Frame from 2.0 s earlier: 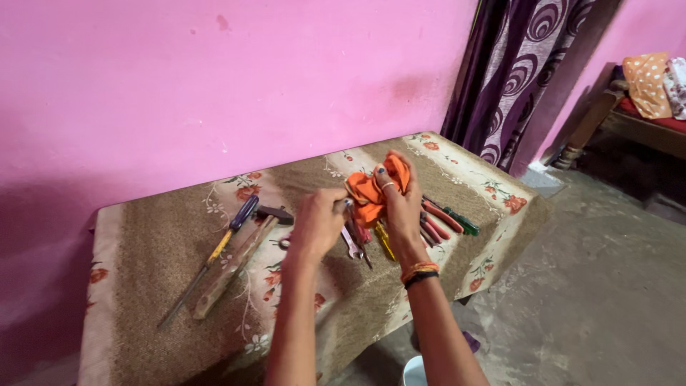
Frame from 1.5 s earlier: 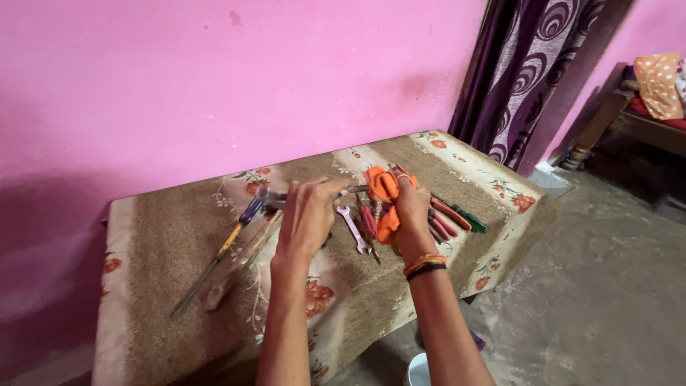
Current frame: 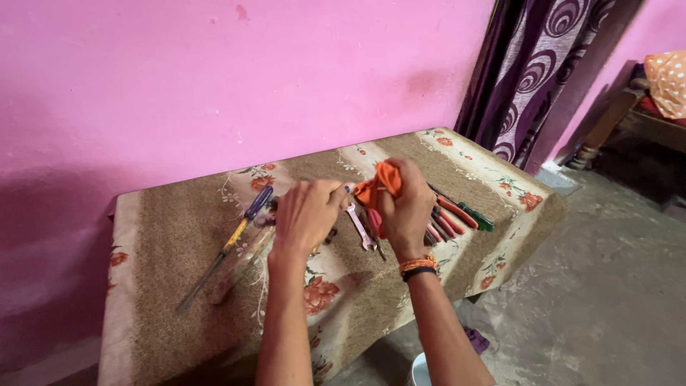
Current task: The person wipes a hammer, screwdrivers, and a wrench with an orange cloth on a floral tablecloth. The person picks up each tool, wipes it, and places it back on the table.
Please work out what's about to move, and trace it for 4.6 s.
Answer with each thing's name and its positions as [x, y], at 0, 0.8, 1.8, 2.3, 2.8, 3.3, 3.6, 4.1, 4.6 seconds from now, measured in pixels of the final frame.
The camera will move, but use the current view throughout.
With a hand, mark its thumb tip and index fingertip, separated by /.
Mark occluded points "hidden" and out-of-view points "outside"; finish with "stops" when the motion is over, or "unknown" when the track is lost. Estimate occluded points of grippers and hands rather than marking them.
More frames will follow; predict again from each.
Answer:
orange cloth: [379, 183] [377, 181] [378, 184] [391, 207] [367, 188] [371, 183] [386, 182] [399, 196] [395, 177]
long silver ring wrench: [328, 197] [327, 200] [325, 197] [319, 187] [321, 187] [327, 193] [334, 199] [337, 184] [339, 200]
left hand: [336, 187]/[338, 207] [336, 191]/[338, 201] [335, 187]/[336, 198] [332, 188]/[338, 176] [333, 188]/[347, 183] [337, 187]/[341, 197] [351, 198]/[351, 210] [354, 180]/[368, 179] [355, 193]/[355, 205]
right hand: [387, 170]/[387, 164] [382, 175]/[379, 162] [385, 179]/[385, 166] [400, 181]/[386, 188] [366, 177]/[370, 175] [366, 170]/[377, 177] [376, 183]/[395, 170] [400, 172]/[388, 179] [396, 159]/[400, 156]

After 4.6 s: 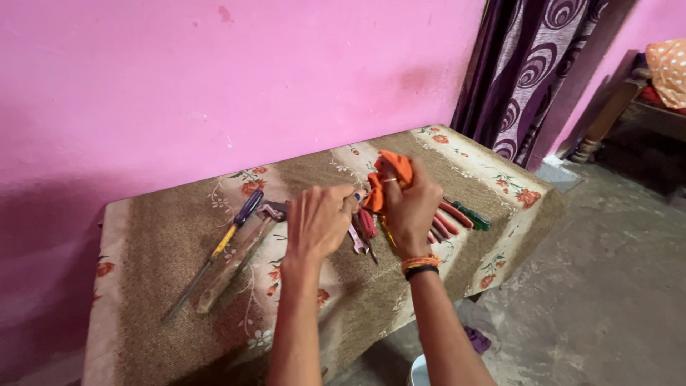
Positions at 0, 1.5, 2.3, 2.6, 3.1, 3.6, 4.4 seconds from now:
orange cloth: [385, 179] [344, 236] [371, 288] [388, 293] [422, 258] [420, 296] [398, 255]
long silver ring wrench: [330, 204] [297, 192] [314, 220] [347, 226] [345, 248] [346, 255] [328, 246]
left hand: [346, 196]/[347, 209] [303, 198]/[298, 180] [324, 236]/[329, 228] [338, 241]/[325, 236] [338, 242]/[341, 260] [347, 264]/[366, 257] [328, 242]/[322, 254]
right hand: [386, 161]/[390, 158] [332, 229]/[340, 212] [355, 263]/[340, 266] [374, 269]/[362, 262] [414, 266]/[416, 230] [400, 292]/[404, 281] [389, 265]/[389, 247]

